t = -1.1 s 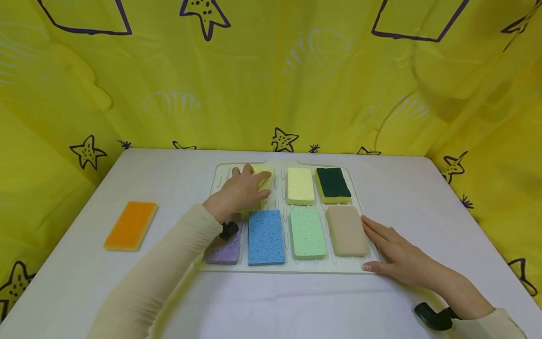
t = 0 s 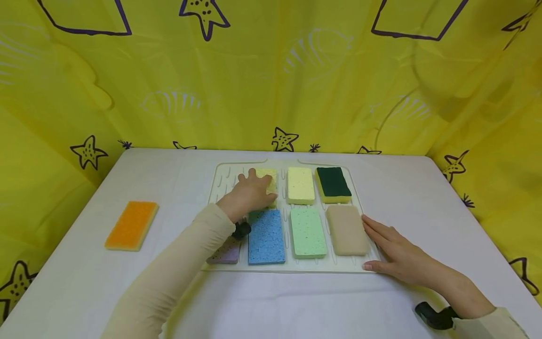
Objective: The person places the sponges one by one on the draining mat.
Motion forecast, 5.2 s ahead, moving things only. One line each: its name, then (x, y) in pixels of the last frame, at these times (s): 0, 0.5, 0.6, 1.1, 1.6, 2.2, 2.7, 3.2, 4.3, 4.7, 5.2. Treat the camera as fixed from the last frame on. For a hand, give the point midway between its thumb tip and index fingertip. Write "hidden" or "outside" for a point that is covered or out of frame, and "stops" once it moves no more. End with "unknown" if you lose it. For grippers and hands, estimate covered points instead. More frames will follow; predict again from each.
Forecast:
orange-topped sponge: (132, 225) (132, 225) (132, 225) (132, 225) (132, 225) (132, 225) (132, 225) (134, 225) (142, 221) (157, 214) (177, 206)
left hand: (277, 186) (259, 178) (254, 178) (229, 182) (208, 188) (189, 198) (170, 206) (158, 218) (165, 212) (177, 205) (197, 197)

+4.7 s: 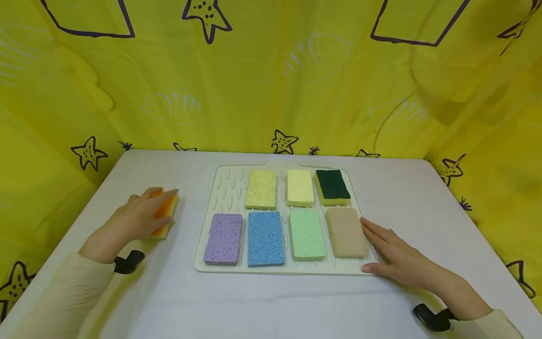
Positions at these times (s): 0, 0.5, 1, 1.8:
orange-topped sponge: (157, 215) (177, 206) (197, 196) hidden
left hand: (177, 206) (197, 198) (215, 187) unknown

